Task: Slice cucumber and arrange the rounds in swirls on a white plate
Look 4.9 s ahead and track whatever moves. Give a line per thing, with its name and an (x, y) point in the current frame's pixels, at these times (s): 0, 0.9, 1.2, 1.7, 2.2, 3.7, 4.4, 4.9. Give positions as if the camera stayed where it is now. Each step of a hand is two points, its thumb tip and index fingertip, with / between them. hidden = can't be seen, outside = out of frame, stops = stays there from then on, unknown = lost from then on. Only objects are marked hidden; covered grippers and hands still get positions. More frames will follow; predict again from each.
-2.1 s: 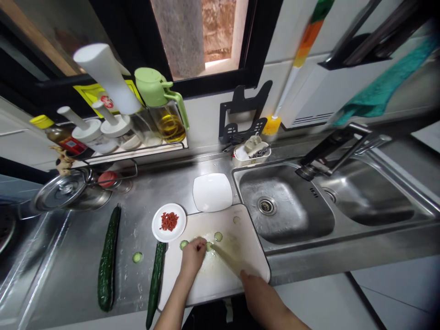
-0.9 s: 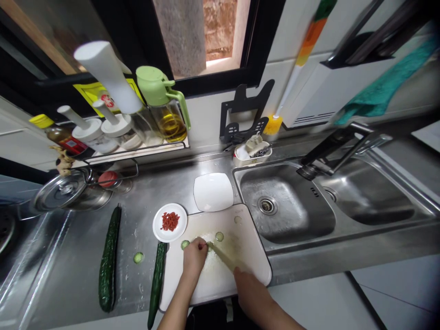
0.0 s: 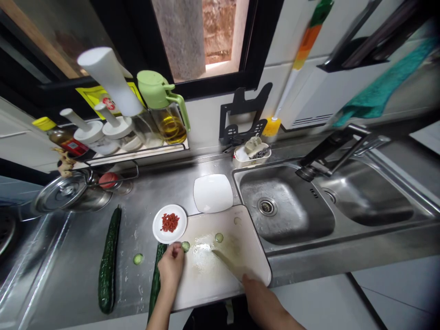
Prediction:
black-handled kitchen knife: (234, 267) (245, 268) (242, 268) (235, 262) (226, 261) (228, 262) (226, 272) (255, 251)
thin cucumber slice: (219, 237) (221, 238) (220, 240) (210, 245) (209, 246) (188, 245) stops
left hand: (180, 249)/(181, 246) (217, 238)/(219, 237) (214, 238)/(217, 241) (205, 245)/(207, 250) (203, 246)/(206, 249) (185, 246)/(185, 247) (180, 248)/(181, 245) (186, 249)/(181, 245)
right hand: (256, 292)/(242, 278) (257, 293)/(244, 281) (258, 292)/(244, 279) (256, 288)/(238, 268) (248, 282)/(233, 266) (252, 287)/(238, 270) (248, 289)/(236, 274) (255, 259)/(249, 241)

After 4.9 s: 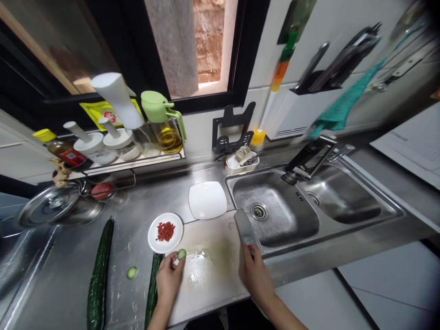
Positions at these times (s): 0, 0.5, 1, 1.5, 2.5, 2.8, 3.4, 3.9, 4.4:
square white plate: (208, 200) (208, 200) (208, 200) (208, 200) (214, 231) (215, 243) stops
left hand: (182, 257)/(177, 254) (182, 258)/(178, 253) (184, 257)/(177, 250) (200, 215)/(193, 214) (202, 251)/(198, 247) (203, 265)/(200, 261) (204, 265)/(201, 262) (179, 258)/(176, 254) (178, 257)/(179, 256)
right hand: (250, 261)/(243, 244) (249, 261)/(241, 243) (246, 255)/(240, 243) (232, 207)/(230, 203) (243, 241)/(233, 231) (247, 254)/(237, 238) (243, 256)/(236, 241) (237, 259)/(230, 248) (236, 259)/(230, 247)

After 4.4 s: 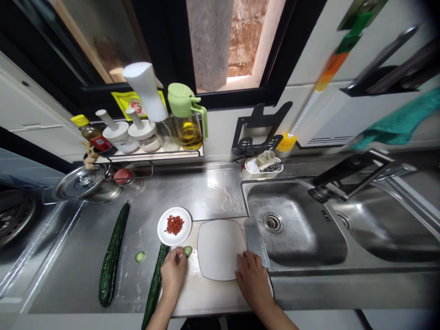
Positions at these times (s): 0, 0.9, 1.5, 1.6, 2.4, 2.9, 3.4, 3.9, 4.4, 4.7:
thin cucumber slice: (187, 250) (216, 257) (220, 250) (220, 248) (221, 231) (220, 230) stops
left hand: (183, 254)/(184, 252) (216, 256)/(212, 256) (219, 247)/(217, 243) (220, 245)/(218, 240) (216, 225)/(219, 225) (216, 227)/(219, 224) (216, 228)/(219, 223) (205, 235)/(208, 228) (184, 253)/(183, 248) (184, 252)/(183, 250)
right hand: (242, 271)/(237, 256) (221, 254)/(219, 257) (227, 254)/(224, 257) (227, 252)/(224, 255) (226, 230)/(224, 233) (226, 234)/(222, 232) (226, 238)/(222, 234) (230, 242)/(224, 238) (232, 255)/(227, 255) (233, 257)/(228, 259)

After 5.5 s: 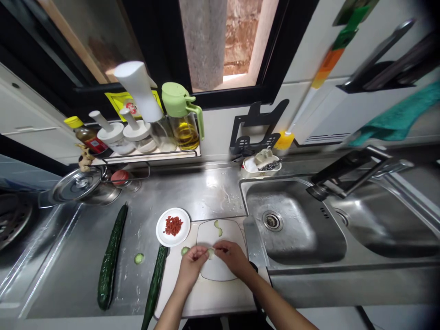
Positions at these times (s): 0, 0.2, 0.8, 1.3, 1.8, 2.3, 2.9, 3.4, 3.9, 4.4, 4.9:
thin cucumber slice: (211, 251) (214, 250) (218, 241) (220, 231) (220, 229) stops
thin cucumber slice: (185, 251) (185, 251) (185, 251) (185, 251) (185, 251) (185, 251) (185, 251) (185, 251) (186, 251) (212, 258) (221, 257)
left hand: (209, 251)/(207, 251) (212, 247)/(211, 252) (216, 241)/(215, 236) (214, 232)/(216, 232) (214, 230)/(217, 230) (213, 231)/(215, 227) (203, 239)/(205, 236) (183, 254)/(183, 249) (183, 253)/(184, 255) (212, 258)/(207, 258) (220, 251)/(222, 252)
right hand: (217, 250)/(214, 250) (218, 248)/(216, 251) (223, 240)/(222, 244) (225, 227)/(224, 230) (224, 224)/(223, 227) (223, 224)/(222, 225) (229, 230)/(227, 233) (231, 251)/(228, 256) (230, 255)/(226, 260) (215, 255)/(211, 253) (223, 255)/(222, 257)

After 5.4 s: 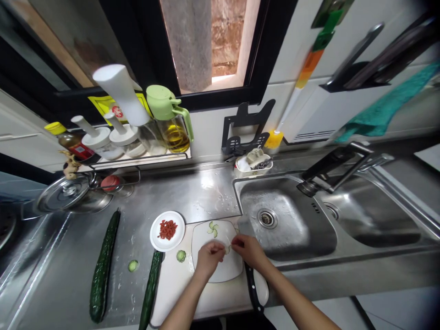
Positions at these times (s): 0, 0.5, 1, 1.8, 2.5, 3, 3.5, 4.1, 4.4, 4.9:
thin cucumber slice: (181, 256) (181, 256) (181, 256) (181, 256) (181, 256) (180, 255) (191, 258) (217, 261) (226, 259) (234, 246)
left hand: (225, 250)/(224, 250) (226, 249)/(230, 249) (226, 249)/(230, 248) (226, 247)/(230, 248) (183, 255)/(185, 248) (176, 259)/(180, 252) (189, 259)/(189, 259) (216, 254)/(215, 263) (226, 256)/(223, 253) (228, 246)/(230, 246)
right hand: (234, 246)/(232, 246) (236, 240)/(235, 244) (238, 246)/(236, 247) (240, 257)/(235, 243) (235, 259)/(231, 249) (229, 265)/(225, 258) (220, 264)/(214, 261) (222, 262)/(219, 264) (232, 262)/(228, 263) (241, 253)/(236, 255)

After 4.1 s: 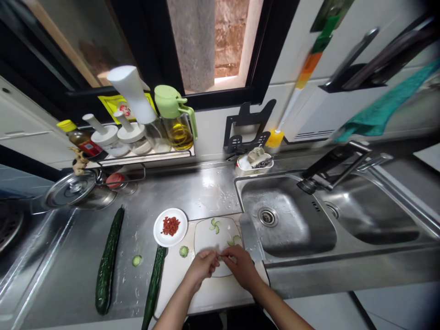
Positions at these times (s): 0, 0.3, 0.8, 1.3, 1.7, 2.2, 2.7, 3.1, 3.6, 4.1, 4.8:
thin cucumber slice: (220, 256) (229, 254) (236, 242) stops
left hand: (218, 248)/(218, 258) (229, 251)/(225, 248) (230, 242)/(232, 242) (228, 239)/(233, 239) (229, 238)/(233, 238) (229, 237)/(232, 238) (229, 238)/(232, 238) (228, 238)/(232, 235) (229, 237)/(233, 238) (183, 254)/(182, 247) (180, 252)/(181, 253)
right hand: (224, 256)/(221, 258) (234, 256)/(230, 257) (243, 249)/(238, 250) (241, 244)/(237, 247) (240, 244)/(237, 247) (240, 243)/(237, 245) (240, 243)/(237, 245) (240, 244)/(238, 245) (241, 245)/(239, 246) (236, 264)/(233, 267) (225, 271)/(221, 275)

